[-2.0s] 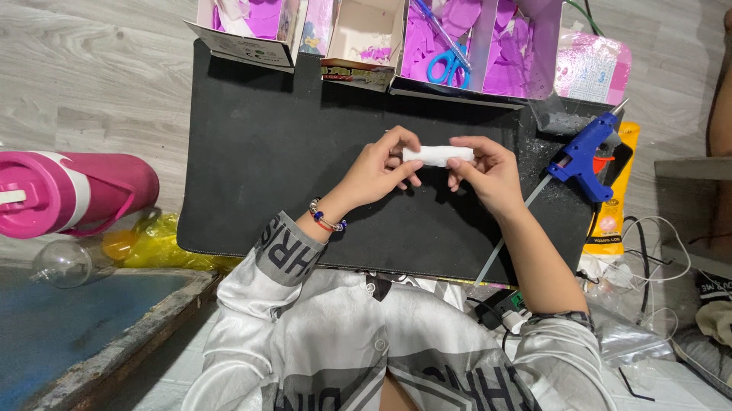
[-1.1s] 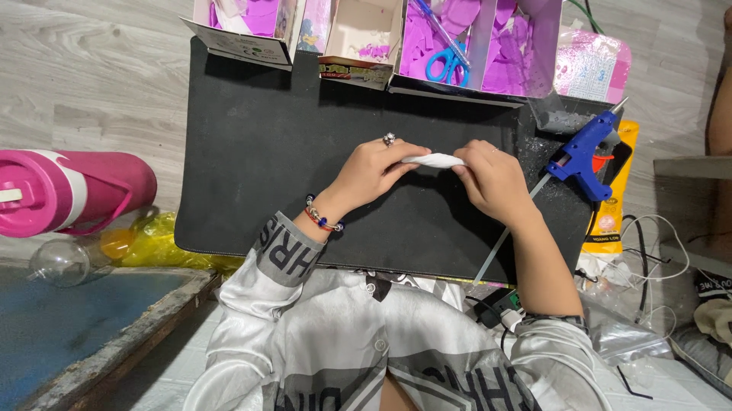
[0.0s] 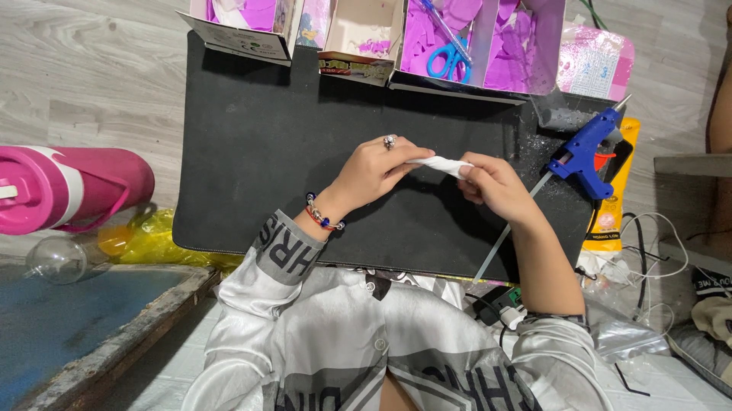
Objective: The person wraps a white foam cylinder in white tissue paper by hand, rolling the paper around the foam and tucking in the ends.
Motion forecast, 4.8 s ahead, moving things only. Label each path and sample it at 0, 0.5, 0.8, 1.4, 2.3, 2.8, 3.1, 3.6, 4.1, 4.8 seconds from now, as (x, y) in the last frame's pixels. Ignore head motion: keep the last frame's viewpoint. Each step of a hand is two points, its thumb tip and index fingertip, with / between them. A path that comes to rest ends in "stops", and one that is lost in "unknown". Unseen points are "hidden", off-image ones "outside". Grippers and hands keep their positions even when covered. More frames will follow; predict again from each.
white tissue paper: (440, 166) (438, 159) (436, 156) (438, 160) (432, 157) (437, 159) (438, 158) (435, 155) (430, 151) (431, 149)
left hand: (419, 160)/(433, 154) (417, 157)/(430, 150) (415, 155)/(430, 146) (416, 164)/(424, 144) (417, 159)/(420, 143) (414, 153)/(425, 149) (420, 170)/(425, 151) (419, 162)/(424, 145) (412, 147)/(414, 142) (414, 155)/(420, 141)
right hand: (461, 168)/(463, 185) (461, 159)/(460, 174) (466, 151)/(460, 165) (446, 174)/(456, 140) (453, 155)/(441, 145) (449, 167)/(449, 151) (448, 165)/(450, 152) (448, 164)/(450, 149) (448, 164)/(449, 148) (451, 156)/(449, 142)

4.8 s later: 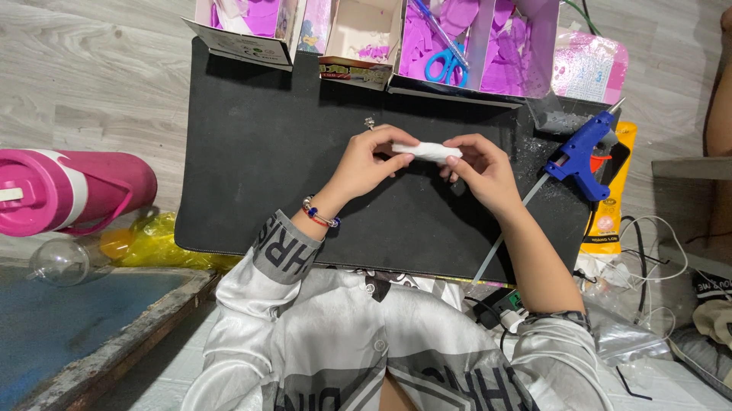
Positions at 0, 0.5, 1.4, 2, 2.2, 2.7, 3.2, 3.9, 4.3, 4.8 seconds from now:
white tissue paper: (428, 151) (429, 148) (426, 156) (430, 148) (433, 144) (432, 139) (431, 158) (425, 175) (417, 157) (416, 138)
left hand: (411, 157)/(417, 143) (404, 149)/(414, 140) (400, 137)/(406, 123) (392, 143)/(412, 117) (380, 145)/(405, 117) (399, 147)/(410, 133) (383, 160)/(388, 161) (408, 174)/(403, 151) (393, 136)/(399, 138) (410, 159)/(420, 153)
right hand: (447, 157)/(446, 144) (457, 151)/(451, 142) (449, 157)/(451, 140) (462, 149)/(459, 130) (475, 144)/(471, 124) (460, 140)/(461, 139) (460, 178)/(455, 180) (427, 183)/(431, 175) (436, 178)/(433, 174) (436, 172)/(432, 162)

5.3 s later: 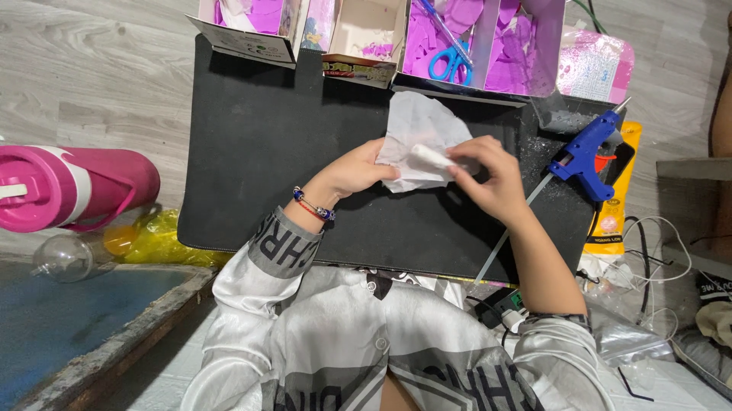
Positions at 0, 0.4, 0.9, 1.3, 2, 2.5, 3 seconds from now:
white tissue paper: (422, 139) (420, 141) (417, 142) (419, 155) (428, 153) (429, 155) (429, 162)
white foam cylinder: (435, 158) (461, 143) (432, 162) (431, 182) (426, 162) stops
left hand: (398, 173)/(412, 148) (400, 163)/(411, 146) (414, 165)/(418, 154) (409, 180)/(419, 160) (402, 163)/(406, 148) (406, 160)/(407, 148) (407, 158)/(407, 150)
right hand: (447, 167)/(449, 154) (477, 154)/(484, 134) (446, 167)/(450, 157) (503, 135)/(478, 117) (451, 163)/(451, 156) (454, 159)/(456, 162) (449, 162)/(455, 168)

